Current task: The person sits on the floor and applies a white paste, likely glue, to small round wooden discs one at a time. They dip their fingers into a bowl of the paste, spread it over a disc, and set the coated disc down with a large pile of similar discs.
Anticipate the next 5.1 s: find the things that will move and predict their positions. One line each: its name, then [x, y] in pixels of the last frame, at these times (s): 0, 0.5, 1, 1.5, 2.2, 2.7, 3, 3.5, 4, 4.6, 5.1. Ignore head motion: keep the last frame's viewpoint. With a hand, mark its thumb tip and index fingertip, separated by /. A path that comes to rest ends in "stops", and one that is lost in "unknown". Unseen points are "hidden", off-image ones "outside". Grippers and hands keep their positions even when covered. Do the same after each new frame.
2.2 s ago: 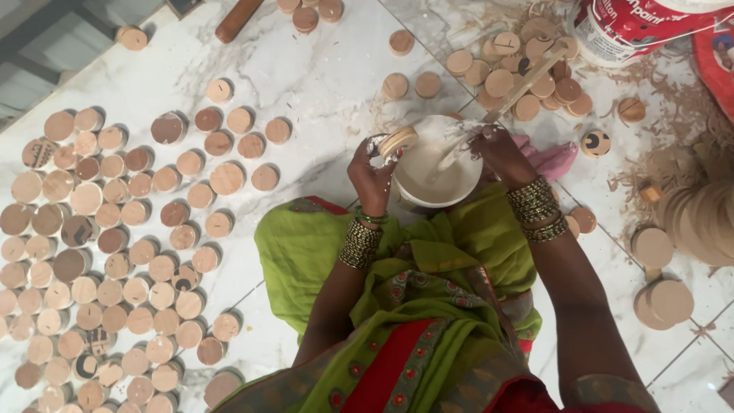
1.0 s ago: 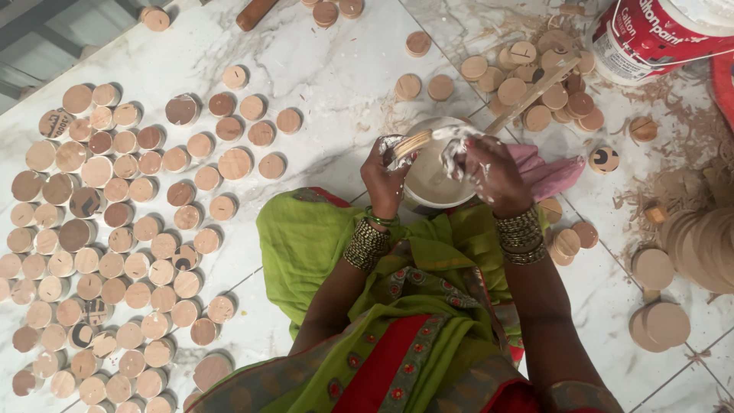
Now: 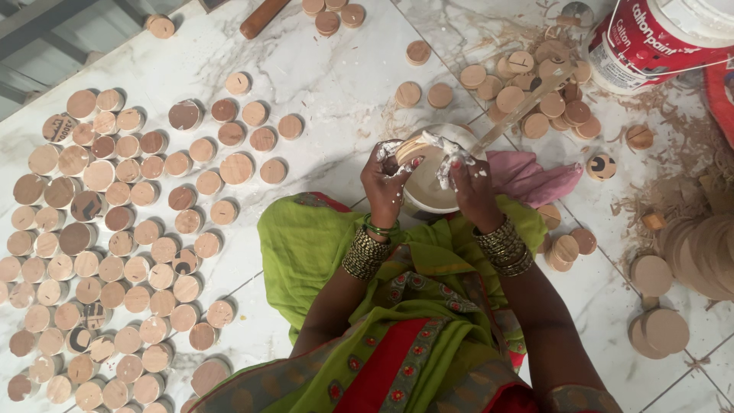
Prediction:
left hand: [415, 162]/[403, 143] [417, 158]/[403, 141] [412, 164]/[398, 146] [413, 165]/[399, 150] [412, 163]/[397, 146] [410, 161]/[396, 147] stops
right hand: [459, 161]/[455, 174] [460, 171]/[454, 182] [448, 183]/[454, 169] [450, 170]/[459, 152] [453, 169]/[453, 144] [442, 178]/[441, 148] [424, 193]/[428, 161] [423, 186]/[428, 155] [426, 177]/[431, 156] [438, 166]/[441, 149] [433, 168]/[434, 147]

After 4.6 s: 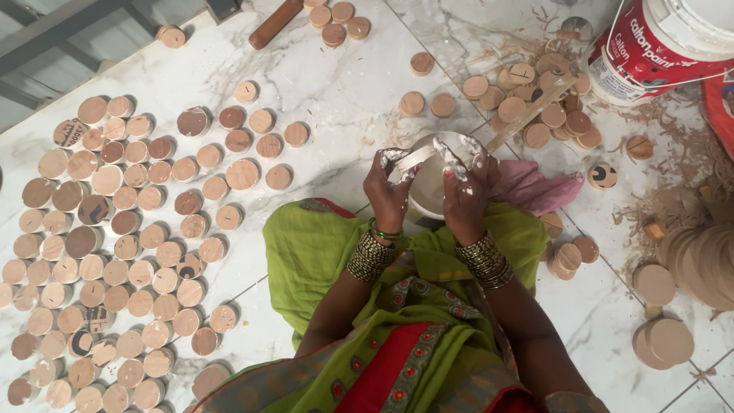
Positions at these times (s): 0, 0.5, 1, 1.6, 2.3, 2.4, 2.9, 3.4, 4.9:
round wooden disc: [416, 157] [413, 157] [392, 157] [375, 147] [403, 157] [410, 157] [417, 157] [412, 158] [398, 142]
left hand: [416, 168]/[400, 153] [417, 167]/[398, 153] [397, 165]/[376, 151] [380, 154]/[365, 139] [407, 165]/[393, 150] [415, 167]/[401, 151] [420, 167]/[406, 152] [416, 168]/[398, 148] [406, 149]/[385, 127]
right hand: [446, 171]/[448, 155] [440, 173]/[442, 152] [428, 166]/[433, 157] [403, 184]/[410, 188] [466, 163]/[463, 166] [469, 163]/[463, 159] [452, 165]/[447, 136] [439, 174]/[433, 143] [432, 162]/[411, 135]

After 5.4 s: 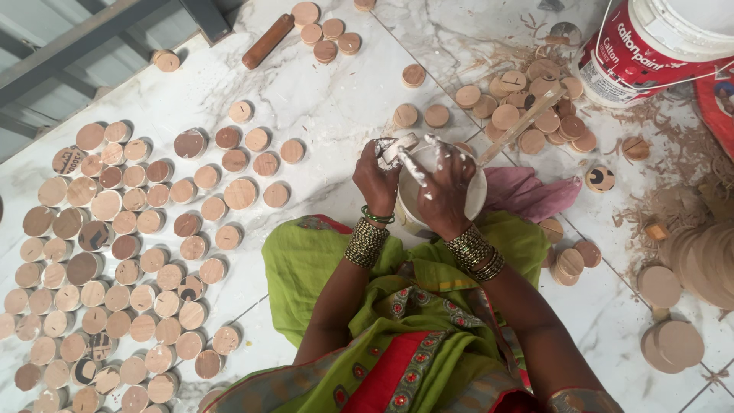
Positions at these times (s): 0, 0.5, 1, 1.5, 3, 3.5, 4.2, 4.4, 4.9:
round wooden disc: [399, 148] [402, 152] [409, 152] [391, 155] [430, 166] [430, 166] [429, 167] [425, 167] [422, 169]
left hand: [401, 162]/[379, 140] [404, 160]/[387, 144] [407, 161]/[390, 142] [395, 162]/[378, 149] [431, 180]/[424, 158] [435, 176]/[421, 157] [430, 174]/[419, 157] [432, 172]/[416, 158] [425, 177]/[412, 157]
right hand: [429, 177]/[407, 154] [429, 179]/[411, 153] [424, 181]/[405, 158] [416, 186]/[410, 175] [469, 176]/[463, 165] [469, 189]/[470, 160] [443, 201]/[427, 172] [458, 194]/[454, 163] [445, 199]/[432, 170]

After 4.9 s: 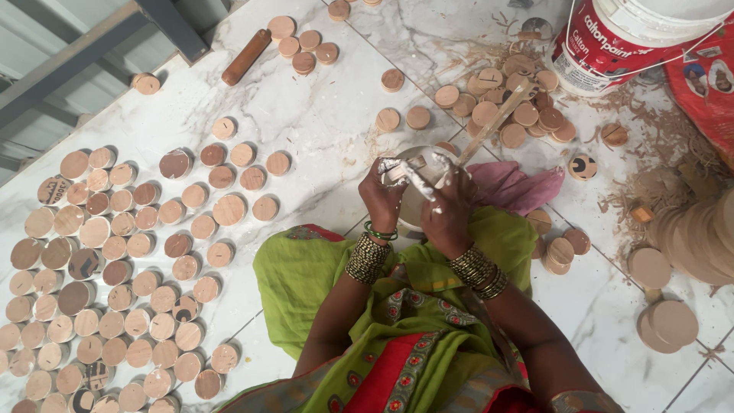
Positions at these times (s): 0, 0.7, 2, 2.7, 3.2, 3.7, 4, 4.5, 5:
round wooden disc: [405, 169] [364, 158] [408, 168] [409, 163] [405, 165] [403, 165] [407, 163] [402, 162] [398, 162]
left hand: [408, 176]/[394, 158] [371, 163]/[357, 152] [413, 175]/[403, 159] [416, 170]/[402, 156] [414, 170]/[399, 157] [414, 170]/[398, 155] [416, 169]/[399, 157] [412, 171]/[399, 155] [398, 167]/[389, 151]
right hand: [429, 197]/[413, 169] [396, 187]/[398, 186] [445, 170]/[444, 164] [437, 185]/[441, 154] [442, 185]/[433, 156] [438, 185]/[425, 156] [441, 178]/[441, 151] [434, 187]/[425, 159] [441, 187]/[437, 166]

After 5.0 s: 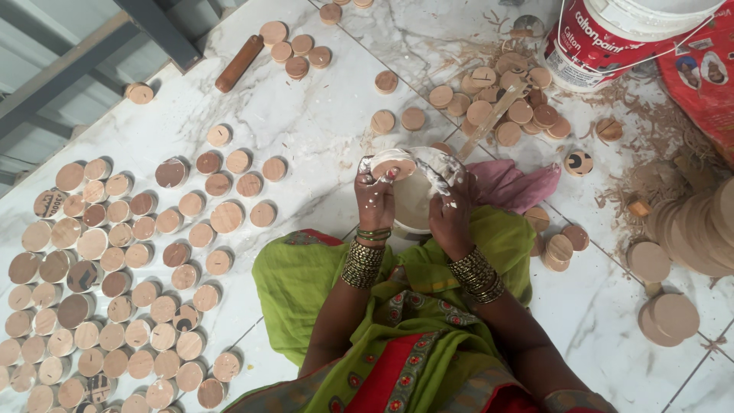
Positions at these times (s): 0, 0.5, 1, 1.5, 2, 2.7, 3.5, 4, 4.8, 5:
round wooden disc: [393, 168] [385, 162] [393, 170] [397, 169] [401, 168] [395, 167] [399, 164] [304, 163] [288, 187] [288, 187]
left hand: [393, 173]/[384, 157] [379, 165]/[379, 157] [391, 170]/[388, 159] [394, 172]/[387, 161] [403, 177]/[384, 156] [398, 176]/[361, 148] [396, 175]/[345, 139] [272, 157]/[260, 146] [267, 149]/[222, 146] [274, 147]/[231, 141]
right hand: [438, 191]/[432, 171] [426, 188]/[418, 163] [427, 179]/[414, 158] [422, 195]/[429, 169] [394, 202]/[401, 170] [402, 192]/[403, 164] [408, 170]/[419, 150] [279, 156]/[283, 143] [289, 115]/[322, 98] [329, 88]/[357, 76]

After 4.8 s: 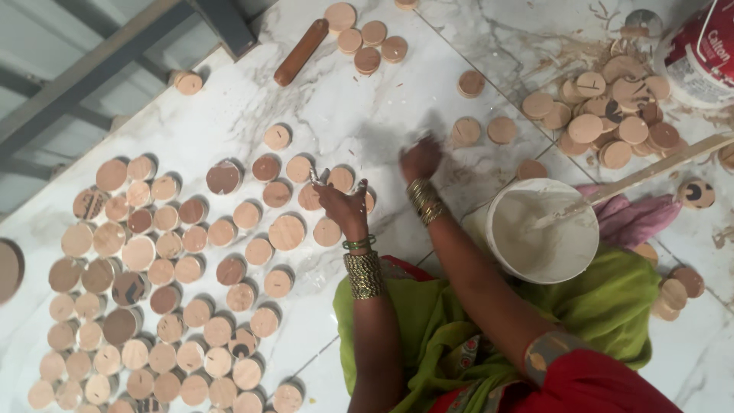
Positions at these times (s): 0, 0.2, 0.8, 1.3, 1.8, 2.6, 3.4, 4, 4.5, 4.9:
round wooden disc: [466, 131] [463, 130] [429, 108] [428, 189] [463, 207] [457, 211] [467, 210] [486, 209] [506, 217] [507, 215]
left hand: [368, 177]/[315, 171] [377, 175]/[326, 165] [383, 173]/[364, 155] [448, 221]/[443, 215] [496, 226]/[487, 213] [486, 231]/[478, 215] [517, 251]/[499, 233] [536, 256]/[525, 238] [569, 268]/[559, 247] [578, 274]/[567, 253]
right hand: [395, 136]/[439, 117] [451, 107]/[491, 95] [410, 116]/[466, 95] [464, 240]/[486, 195] [505, 228]/[512, 233] [504, 233]/[507, 236] [576, 254]/[563, 244] [615, 252]/[599, 233] [590, 277]/[588, 261] [615, 263]/[602, 244]

